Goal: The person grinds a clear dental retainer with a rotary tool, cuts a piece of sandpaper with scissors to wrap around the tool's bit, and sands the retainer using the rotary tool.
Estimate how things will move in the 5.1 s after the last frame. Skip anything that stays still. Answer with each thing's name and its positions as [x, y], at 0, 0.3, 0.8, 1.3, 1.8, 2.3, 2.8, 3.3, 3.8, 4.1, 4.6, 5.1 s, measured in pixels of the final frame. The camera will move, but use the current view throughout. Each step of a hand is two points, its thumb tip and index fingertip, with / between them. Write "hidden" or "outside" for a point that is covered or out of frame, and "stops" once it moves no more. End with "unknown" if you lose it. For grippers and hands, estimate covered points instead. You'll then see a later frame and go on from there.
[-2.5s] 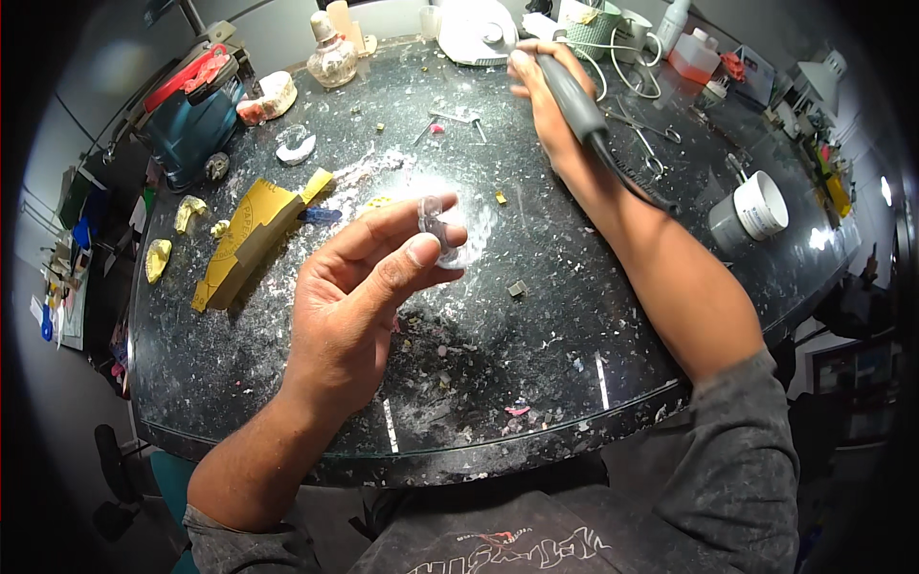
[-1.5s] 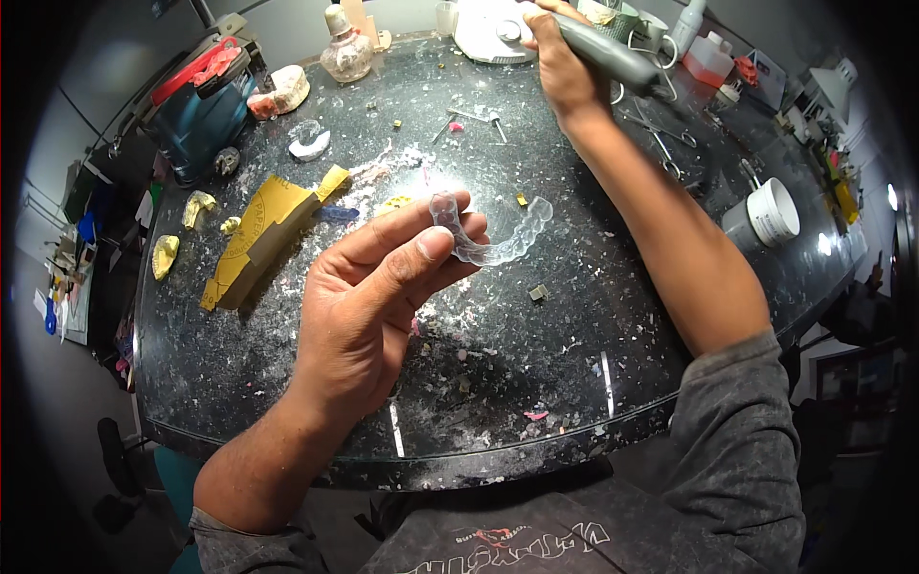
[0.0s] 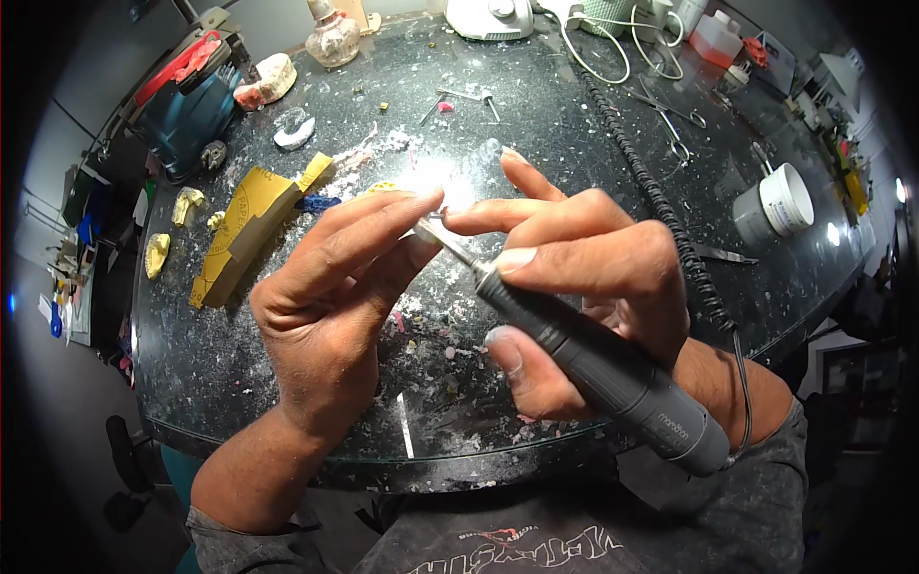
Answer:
clear dental retainer: [457, 198] [452, 199] [454, 211] [441, 217] [432, 203] [439, 216] [435, 204] [438, 188] [434, 201] [436, 209] [430, 218] [430, 215]
gray rotary tool handpiece: [596, 362] [597, 363] [596, 367] [586, 371] [601, 331] [605, 335] [610, 331] [599, 337] [578, 360] [573, 376] [591, 368] [577, 368]
left hand: [421, 262]/[421, 204] [428, 273]/[430, 220] [424, 281]/[420, 219] [426, 275]/[408, 227] [403, 248]/[382, 199] [390, 249]/[375, 212] [409, 251]/[380, 210] [422, 265]/[390, 233] [429, 265]/[398, 240] stops
right hand: [492, 350]/[507, 276] [496, 337]/[527, 249] [496, 339]/[523, 263] [488, 339]/[507, 262] [512, 290]/[514, 220] [506, 302]/[507, 241] [518, 288]/[525, 217] [496, 315]/[497, 252] [473, 327]/[487, 256] [484, 336]/[490, 264] [487, 335]/[484, 264] [474, 338]/[468, 270]

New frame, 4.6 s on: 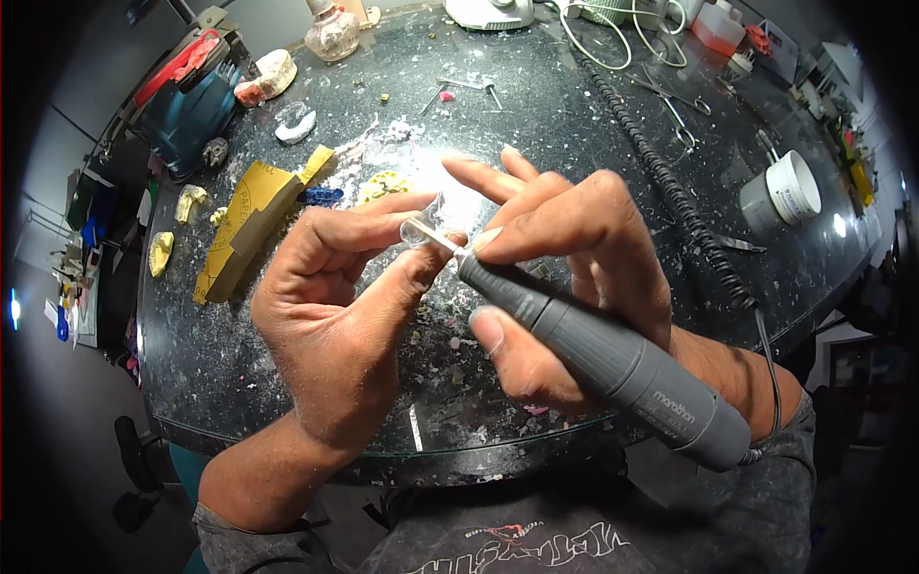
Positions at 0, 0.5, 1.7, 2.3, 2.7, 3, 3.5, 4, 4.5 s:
clear dental retainer: [434, 204] [434, 201] [443, 165] [435, 165] [439, 165] [443, 163] [489, 225] [478, 221] [455, 216]
gray rotary tool handpiece: [600, 356] [587, 356] [608, 341] [610, 345] [599, 340] [636, 319] [668, 184] [647, 209] [633, 248]
left hand: [429, 255]/[400, 234] [427, 252]/[396, 231] [430, 256]/[390, 225] [433, 256]/[381, 223] [429, 257]/[379, 229] [429, 251]/[386, 220] [468, 277]/[438, 236] [456, 244]/[447, 241] [439, 234]/[444, 199]
right hand: [493, 323]/[489, 248] [480, 327]/[472, 255] [509, 294]/[526, 220] [504, 310]/[507, 244] [498, 304]/[499, 236] [481, 350]/[539, 164] [539, 179]/[532, 103] [514, 231]/[513, 142] [481, 266]/[488, 182]

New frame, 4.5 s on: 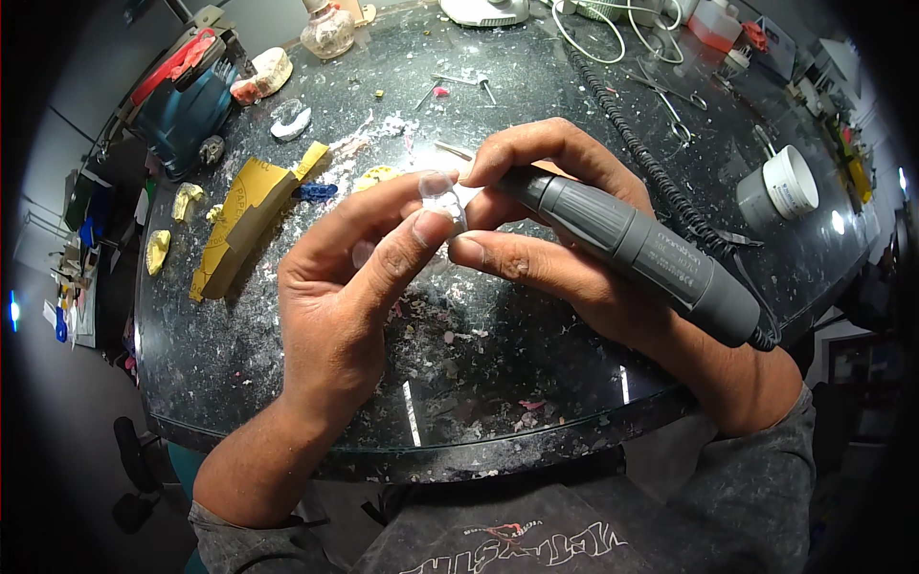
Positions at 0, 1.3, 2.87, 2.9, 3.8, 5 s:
clear dental retainer: [445, 208] [426, 228] [440, 221] [438, 219] [421, 213] [413, 203]
gray rotary tool handpiece: [625, 238] [615, 327] [615, 334] [615, 324] [595, 338] [620, 313]
left hand: [428, 226]/[434, 192] [429, 260]/[424, 200] [437, 240]/[408, 174] [435, 240]/[407, 174] [410, 243]/[394, 221] [411, 241]/[387, 183]
right hand: [472, 259]/[478, 174] [511, 290]/[522, 215] [498, 280]/[517, 221] [500, 277]/[516, 212] [492, 277]/[477, 223] [499, 302]/[477, 231]

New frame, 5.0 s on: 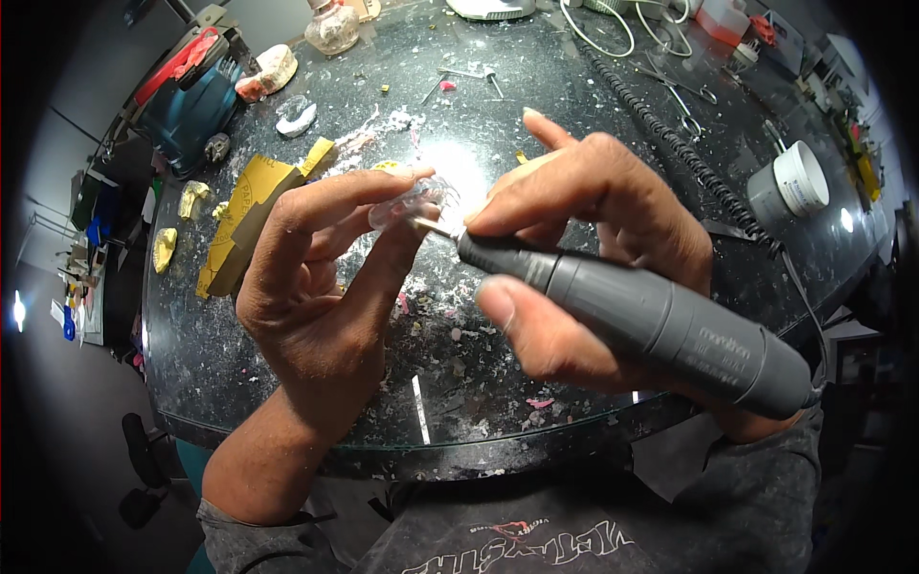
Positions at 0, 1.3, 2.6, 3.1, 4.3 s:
clear dental retainer: [419, 198] [407, 203] [441, 219] [407, 238] [414, 232]
gray rotary tool handpiece: [632, 313] [620, 340] [669, 238] [609, 344] [594, 350]
left hand: [418, 237]/[392, 178] [405, 224]/[378, 204] [460, 256]/[437, 191] [442, 257]/[419, 203] [432, 266]/[427, 192]
right hand: [507, 299]/[485, 227] [488, 304]/[483, 258] [532, 189]/[495, 144] [503, 322]/[501, 241] [470, 341]/[472, 281]

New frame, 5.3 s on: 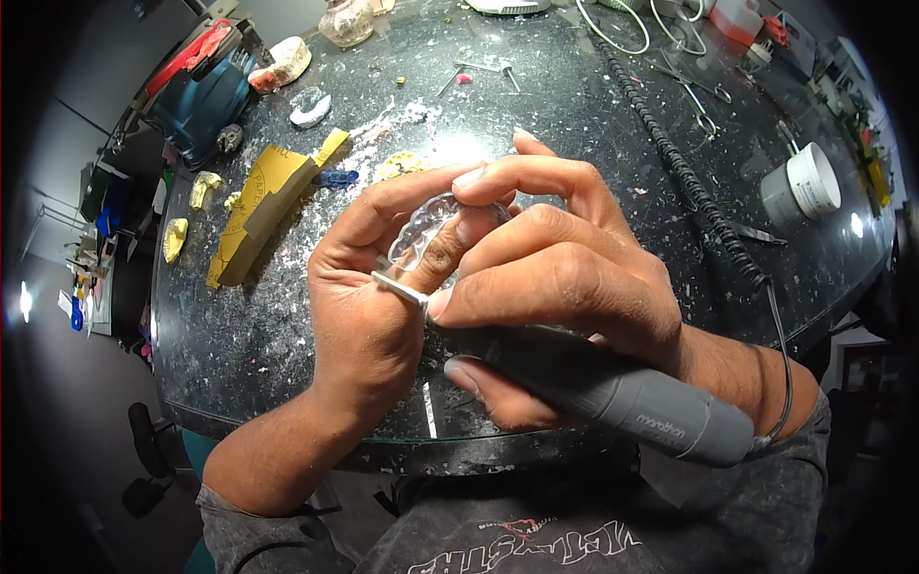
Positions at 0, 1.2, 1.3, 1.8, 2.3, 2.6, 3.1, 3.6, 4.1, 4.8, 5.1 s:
clear dental retainer: [434, 215] [440, 212] [433, 216] [428, 211] [476, 163] [485, 163] [467, 185] [461, 161] [466, 166] stops
gray rotary tool handpiece: [592, 385] [600, 365] [601, 349] [624, 331] [675, 182] [681, 186] [686, 182] [640, 286] [634, 285] [667, 290] [658, 285]
left hand: [475, 234]/[468, 180] [458, 241]/[451, 173] [456, 243]/[449, 176] [467, 236]/[461, 178] [428, 191]/[454, 136] [400, 184]/[454, 159] [410, 197]/[471, 176] [400, 184]/[445, 142] [406, 190]/[459, 151] [443, 213]/[459, 151] [429, 199]/[445, 143]
right hand: [463, 358]/[454, 325] [484, 332]/[515, 285] [483, 329]/[492, 256] [484, 347]/[513, 208] [539, 179]/[531, 113] [541, 169]/[536, 103] [559, 152]/[535, 95] [522, 221]/[551, 162] [512, 225]/[541, 166] [554, 245]/[558, 179] [513, 251]/[559, 176]

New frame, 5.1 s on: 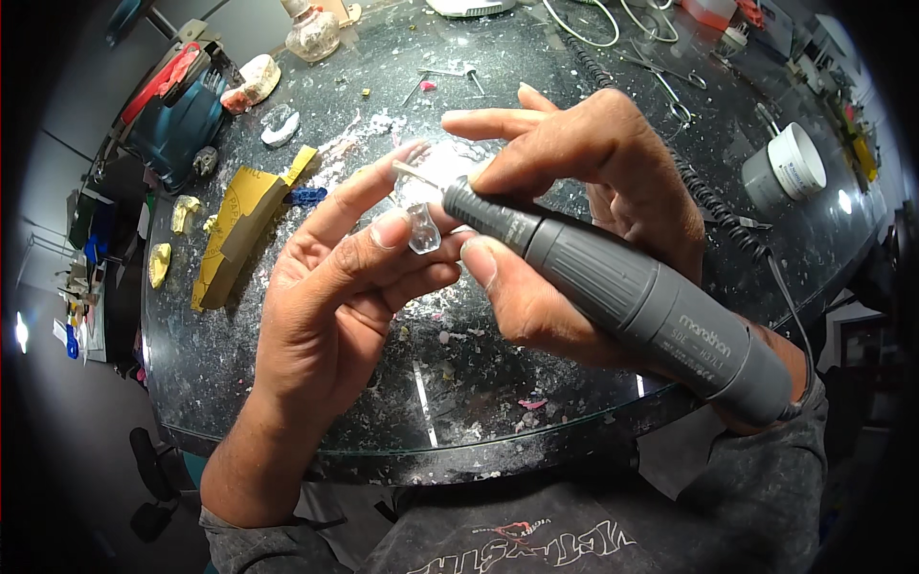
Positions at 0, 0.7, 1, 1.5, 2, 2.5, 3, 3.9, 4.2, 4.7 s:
gray rotary tool handpiece: [617, 290] [608, 288] [611, 289] [610, 292] [615, 290] [618, 298] [599, 296] [601, 287] [592, 314] [595, 310]
left hand: [380, 219]/[402, 157] [378, 231]/[409, 163] [390, 241]/[405, 166] [395, 236]/[403, 159] [397, 232]/[400, 148] [397, 232]/[379, 140] [415, 246]/[401, 146] [420, 255]/[404, 153] stops
right hand: [464, 264]/[500, 186] [468, 235]/[499, 175] [466, 243]/[496, 187] [468, 242]/[486, 189] [487, 248]/[486, 174] [500, 269]/[483, 200] [469, 260]/[488, 199] [460, 251]/[478, 192] [468, 251]/[489, 209] [472, 261]/[497, 211]

